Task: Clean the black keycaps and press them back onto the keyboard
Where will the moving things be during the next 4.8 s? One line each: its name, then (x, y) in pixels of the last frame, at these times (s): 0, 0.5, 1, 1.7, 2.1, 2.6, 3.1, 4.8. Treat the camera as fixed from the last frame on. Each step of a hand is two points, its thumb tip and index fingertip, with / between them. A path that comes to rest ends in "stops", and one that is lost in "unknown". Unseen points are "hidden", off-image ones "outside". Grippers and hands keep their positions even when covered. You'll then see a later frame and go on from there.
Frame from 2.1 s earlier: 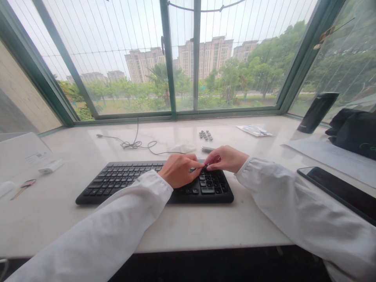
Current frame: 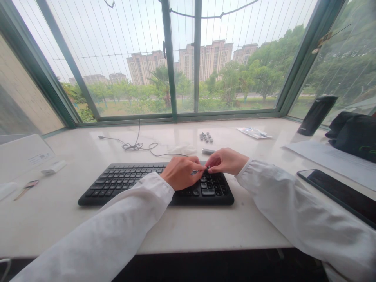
left hand: (203, 171)/(208, 171) (203, 172)/(208, 171) (203, 172)/(207, 172) (204, 173)/(202, 177) (205, 173)/(200, 178) (205, 173)/(200, 177) (196, 159)/(195, 164) (175, 153)/(174, 157)
right hand: (208, 172)/(205, 169) (208, 172)/(205, 169) (208, 171)/(205, 169) (207, 168)/(207, 168) (207, 169)/(206, 169) (207, 169)/(206, 170) (209, 159)/(210, 160) (202, 131)/(206, 129)

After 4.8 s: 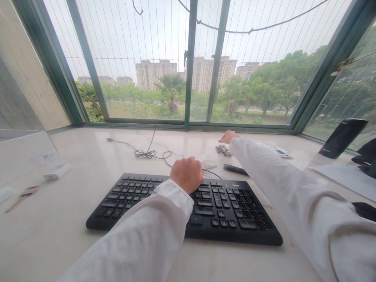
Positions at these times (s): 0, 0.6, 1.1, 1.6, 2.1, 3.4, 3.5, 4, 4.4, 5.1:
black keycap: hidden hidden (206, 155) (201, 155) (204, 159) (221, 169) (221, 169) (222, 165) (219, 167) (220, 167)
white cleaning wipe: (207, 164) (207, 164) (207, 164) (207, 164) (207, 164) (229, 162) (229, 162) (227, 162) (224, 166) (226, 166)
left hand: (199, 167)/(195, 172) (199, 166)/(195, 171) (202, 163)/(199, 156) (203, 160)/(201, 156) (206, 163)/(200, 162) (227, 172)/(221, 170) (225, 170)/(220, 169) (227, 168)/(220, 163) (223, 170)/(218, 166) (223, 168)/(217, 166)
right hand: (218, 142)/(222, 141) (214, 147)/(215, 145) (206, 155)/(205, 156) (204, 149)/(203, 154) (208, 155)/(206, 158) (225, 166)/(230, 162) (225, 164)/(228, 162) (231, 161)/(225, 162) (227, 166)/(232, 166) (228, 165)/(231, 165)

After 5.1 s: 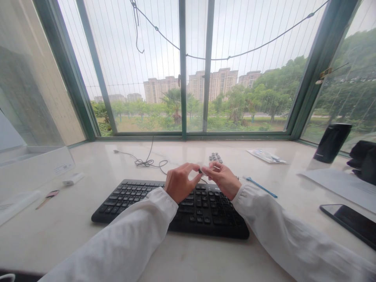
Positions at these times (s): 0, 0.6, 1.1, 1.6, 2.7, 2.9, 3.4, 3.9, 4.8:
black keycap: (200, 172) (201, 169) (202, 168) (201, 170) (203, 167) (202, 170) (201, 170) (211, 186) (219, 197)
white cleaning wipe: (205, 171) (205, 170) (205, 171) (206, 169) (205, 175) (196, 172) stops
left hand: (202, 172)/(199, 171) (203, 172)/(200, 168) (203, 171)/(200, 168) (203, 172)/(200, 170) (206, 170)/(203, 167) (204, 173)/(200, 170) (202, 174)/(202, 170) (212, 188)/(211, 185) (218, 199)/(220, 198)
right hand: (203, 169)/(210, 170) (204, 167)/(212, 169) (206, 166)/(210, 168) (202, 171)/(214, 173) (208, 165)/(216, 168) (205, 169)/(212, 172) (206, 167)/(212, 167) (213, 185)/(215, 190) (219, 196)/(224, 202)

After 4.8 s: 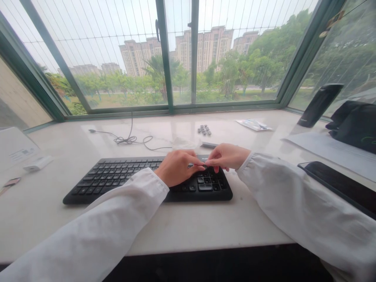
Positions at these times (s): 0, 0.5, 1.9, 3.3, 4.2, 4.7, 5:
left hand: (204, 168)/(205, 167) (203, 168)/(201, 170) (205, 169)/(205, 168) (201, 170)/(198, 175) (204, 171)/(196, 176) (178, 148)/(174, 156) (170, 145)/(167, 150)
right hand: (204, 166)/(210, 170) (203, 165)/(207, 168) (204, 170)/(206, 169) (203, 168)/(207, 167) (205, 167)/(207, 168) (215, 146)/(217, 146) (212, 134)/(214, 136)

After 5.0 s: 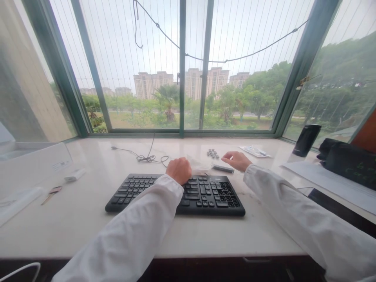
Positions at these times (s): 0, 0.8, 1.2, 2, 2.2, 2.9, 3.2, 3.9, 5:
black keycap: hidden hidden (198, 149) (193, 163) (193, 164) (198, 160) (199, 159) (197, 160) (200, 157)
left hand: (190, 165)/(185, 169) (191, 166)/(190, 168) (188, 160)/(186, 164) (193, 166)/(192, 164) (194, 167)/(193, 164) (199, 162)/(200, 161) (200, 161)/(199, 159) (197, 163)/(197, 160) (200, 161)/(197, 156)
right hand: (222, 158)/(223, 159) (205, 150)/(207, 150) (197, 148)/(198, 149) (197, 163)/(198, 163) (197, 161)/(197, 163) (199, 158)/(198, 157) (199, 155)/(198, 155) (199, 158)/(198, 157) (201, 154)/(198, 159)

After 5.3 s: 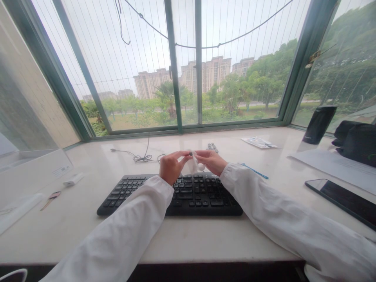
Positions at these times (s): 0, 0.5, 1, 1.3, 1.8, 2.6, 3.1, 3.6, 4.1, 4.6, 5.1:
black keycap: (191, 154) (191, 155) (190, 156) (191, 154) (193, 155) (189, 154) (194, 156) (206, 167) (205, 169) stops
left hand: (191, 156)/(191, 153) (191, 159)/(192, 156) (191, 159)/(190, 155) (191, 155)/(189, 154) (195, 156)/(192, 156) (188, 154)/(187, 155) (193, 157)/(194, 156) (208, 171)/(206, 167) (207, 173)/(206, 169) (206, 173)/(204, 168) (207, 174)/(207, 170)
right hand: (194, 156)/(188, 155) (192, 156)/(193, 161) (192, 158)/(192, 161) (195, 152)/(194, 154) (193, 154)/(191, 155) (196, 151)/(194, 149) (195, 161)/(197, 156) (212, 167)/(214, 170) (215, 180)/(216, 181) (226, 167)/(223, 165) (221, 163)/(223, 162)

